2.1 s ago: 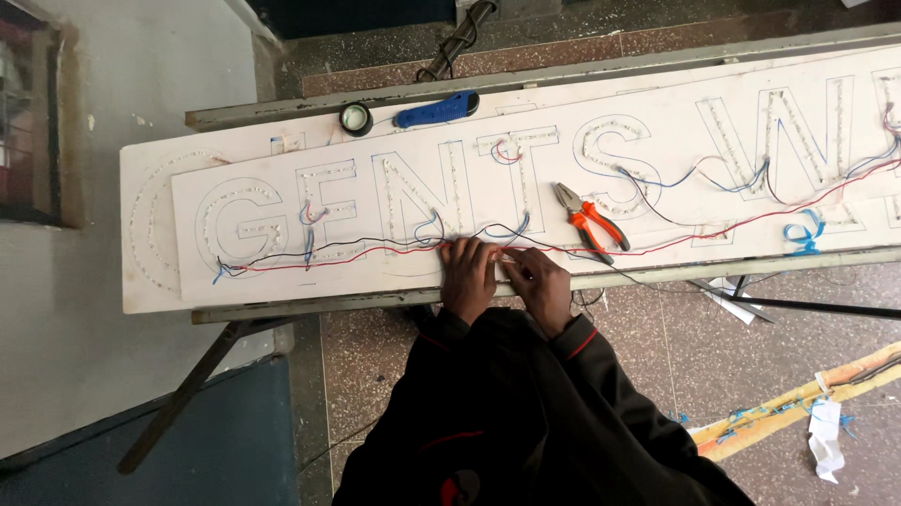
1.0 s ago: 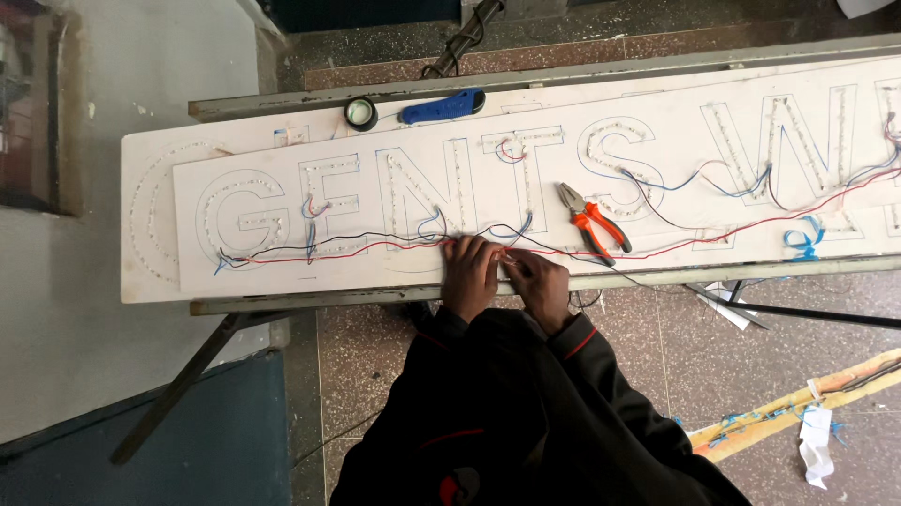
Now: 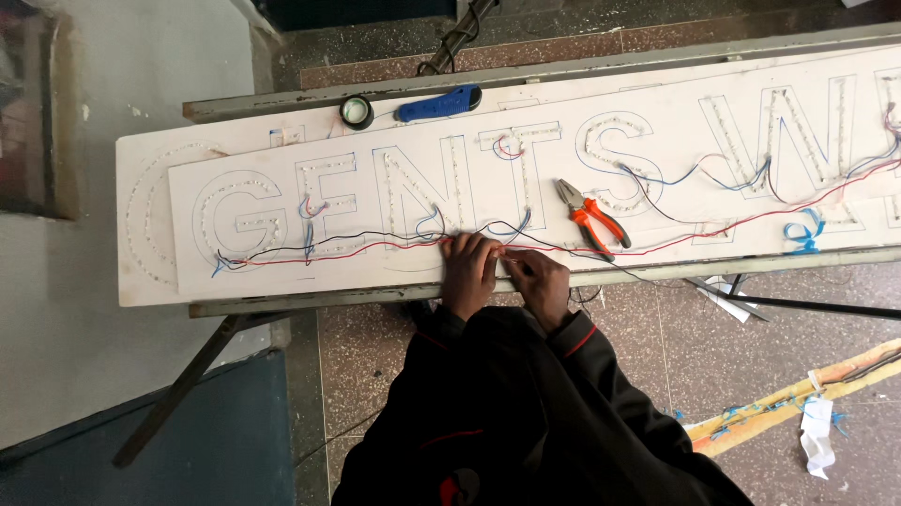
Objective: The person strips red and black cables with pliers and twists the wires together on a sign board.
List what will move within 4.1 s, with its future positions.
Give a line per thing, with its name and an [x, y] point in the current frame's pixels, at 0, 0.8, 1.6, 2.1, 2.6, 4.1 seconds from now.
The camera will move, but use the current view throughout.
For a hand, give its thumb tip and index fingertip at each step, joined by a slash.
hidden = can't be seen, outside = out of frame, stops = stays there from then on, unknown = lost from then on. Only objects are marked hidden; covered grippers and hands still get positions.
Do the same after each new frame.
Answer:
right hand: [504, 259]/[503, 254] [506, 261]/[505, 257] [511, 247]/[510, 238] [498, 245]/[503, 246] [498, 233]/[503, 233] [504, 240]/[507, 240]

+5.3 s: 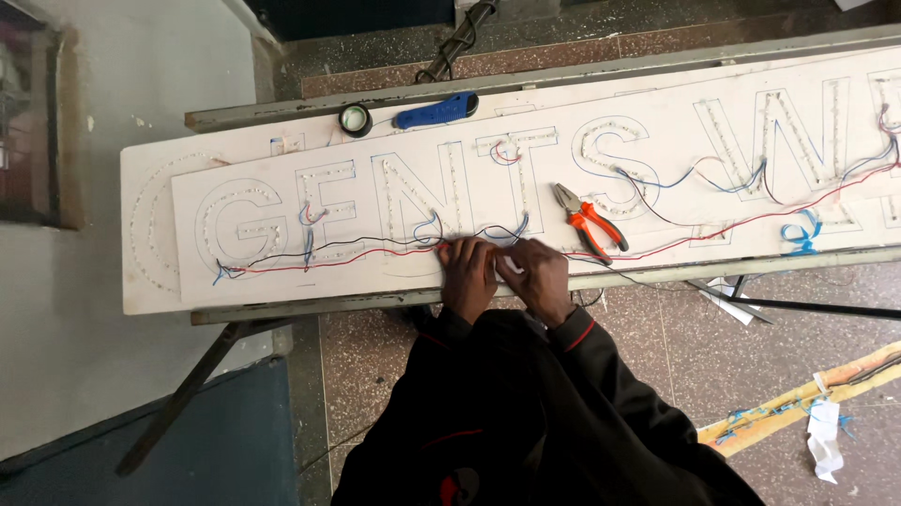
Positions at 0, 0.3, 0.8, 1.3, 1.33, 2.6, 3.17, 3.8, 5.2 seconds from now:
right hand: [493, 255]/[498, 258] [498, 242]/[504, 245] [510, 242]/[512, 243] [503, 264]/[497, 256] [503, 264]/[498, 256] [499, 242]/[499, 240] [509, 233]/[514, 233] [497, 263]/[501, 254] [503, 228]/[504, 228]

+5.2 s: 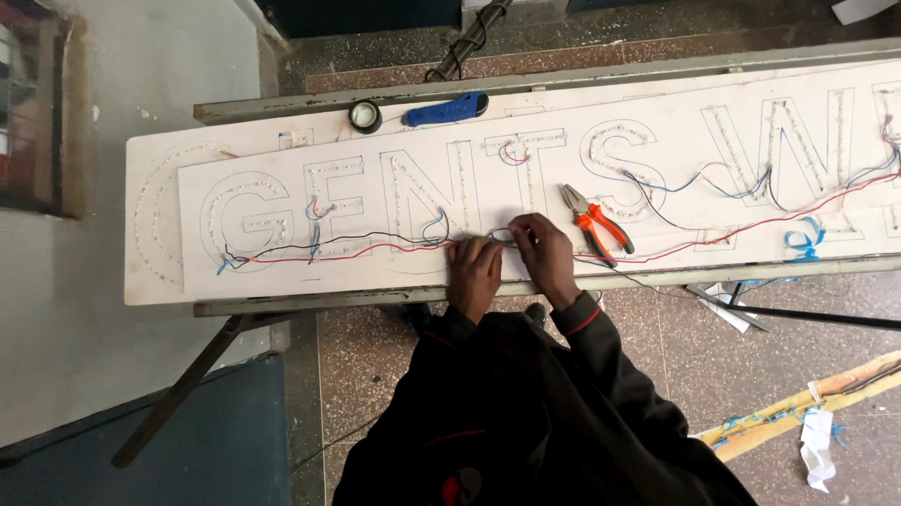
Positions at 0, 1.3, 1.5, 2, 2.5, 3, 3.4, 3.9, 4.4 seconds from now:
right hand: [512, 227]/[512, 227] [515, 256]/[515, 252] [513, 255]/[512, 249] [507, 254]/[513, 249] [513, 253]/[516, 250] [511, 256]/[518, 251] [512, 253]/[517, 255] [503, 258]/[511, 256] [505, 254]/[506, 249]

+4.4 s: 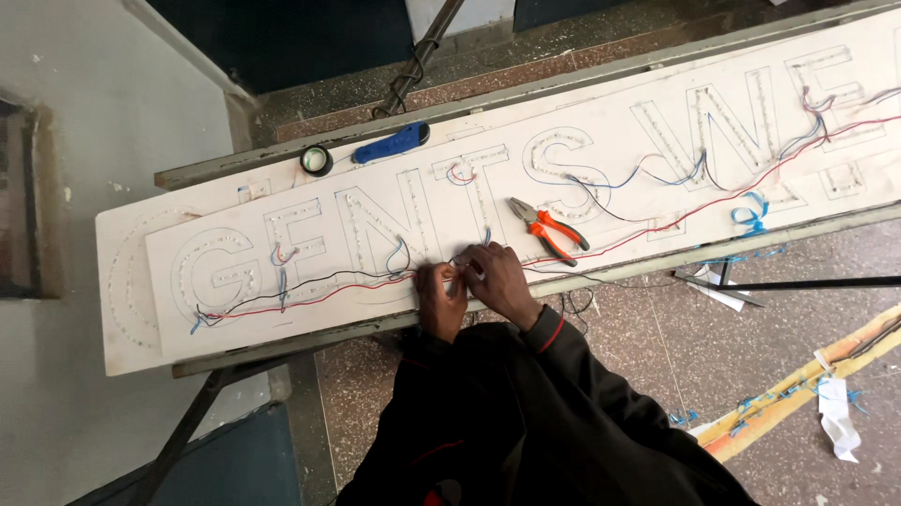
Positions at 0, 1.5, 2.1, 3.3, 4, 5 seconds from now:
orange-handled pliers: [542, 228] [579, 195] [533, 177] [585, 156] stops
long red cable: [479, 267] [559, 254] [565, 248] [599, 233] [627, 213] [618, 213]
long black cable: [473, 250] [549, 275] [558, 259] [605, 211] [622, 209] [613, 210]
left hand: [460, 273]/[454, 272] [530, 279]/[524, 248] [554, 256]/[553, 249] [536, 237]/[534, 247] [600, 222]/[589, 219] [581, 224]/[578, 227]
right hand: [463, 271]/[463, 266] [581, 214]/[584, 217] [543, 193]/[545, 179] [667, 200]/[648, 197] [653, 209]/[640, 207] [653, 211]/[636, 212]

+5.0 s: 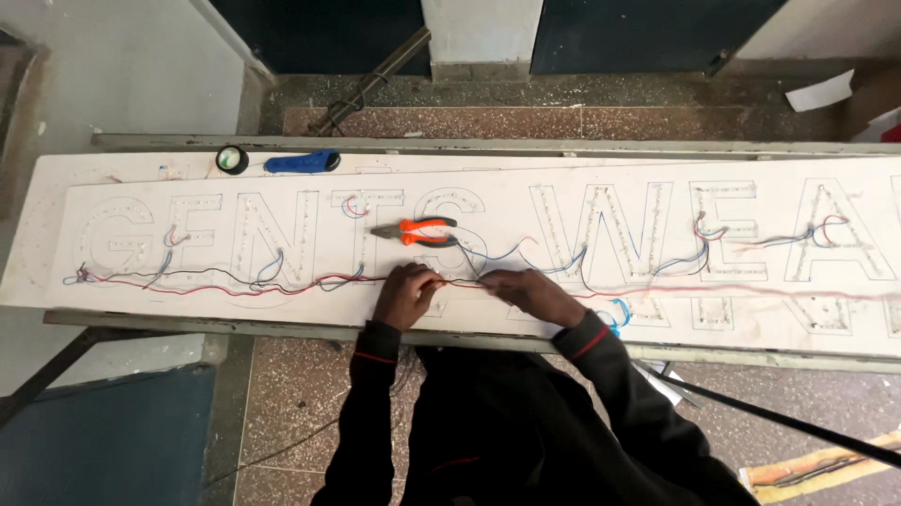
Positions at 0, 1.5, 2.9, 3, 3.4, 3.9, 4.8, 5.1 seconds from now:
orange-handled pliers: [414, 232] [399, 228] [455, 299] [450, 305] [428, 317] [454, 306] [440, 310] [441, 305]
long black cable: [465, 280] [448, 269] [455, 271] [454, 270] [436, 283] [469, 273] [464, 267] [461, 265]
left hand: [441, 284]/[440, 285] [467, 284]/[467, 278] [463, 271]/[459, 268] [460, 268]/[458, 265] [435, 270]/[434, 266] [462, 269]/[473, 264] [450, 258]/[449, 248] [445, 258]/[442, 251]
right hand: [495, 292]/[480, 288] [433, 254]/[432, 228] [469, 303]/[474, 292] [468, 310]/[472, 299] [443, 319]/[449, 328] [472, 326]/[484, 325] [453, 324]/[463, 328] [449, 315]/[450, 327]

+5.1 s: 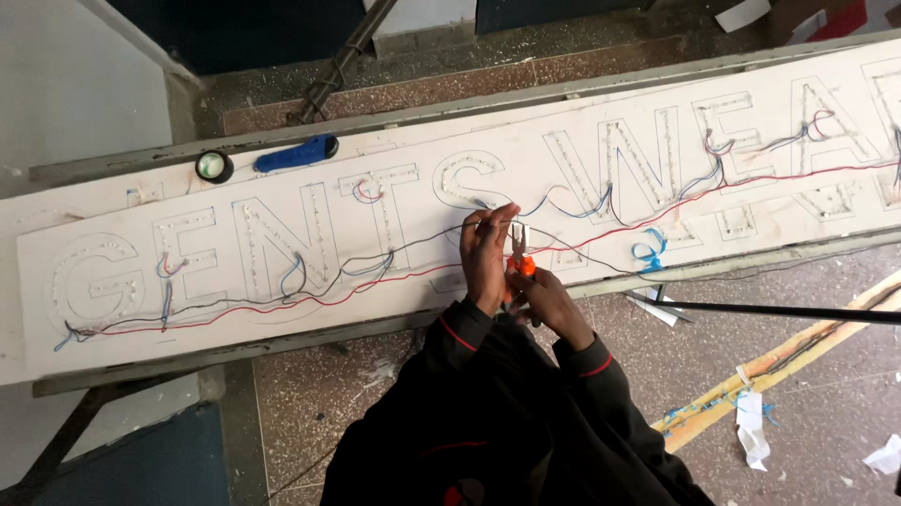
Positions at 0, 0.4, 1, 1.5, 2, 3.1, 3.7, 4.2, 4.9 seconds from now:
orange-handled pliers: [521, 263] [520, 245] [528, 245] [535, 243] [538, 234] [555, 281] [528, 268] [535, 265] [547, 247]
long red cable: [510, 257] [510, 257] [510, 257] [510, 257] [510, 257] [514, 246] [511, 248] [514, 246] [521, 234]
left hand: [496, 219]/[490, 214] [496, 228]/[487, 223] [460, 222]/[494, 203] [471, 223]/[495, 211] [472, 222]/[499, 209] [504, 260]/[512, 251] [501, 244]/[497, 219] [498, 247]/[507, 235] [487, 234]/[506, 227]
right hand: [508, 278]/[507, 291] [507, 258]/[510, 267] [512, 256]/[533, 263] [523, 242]/[540, 248] [525, 241]/[541, 242] [548, 297]/[560, 318] [518, 277]/[532, 301] [524, 272]/[536, 298] [546, 260]/[564, 265]

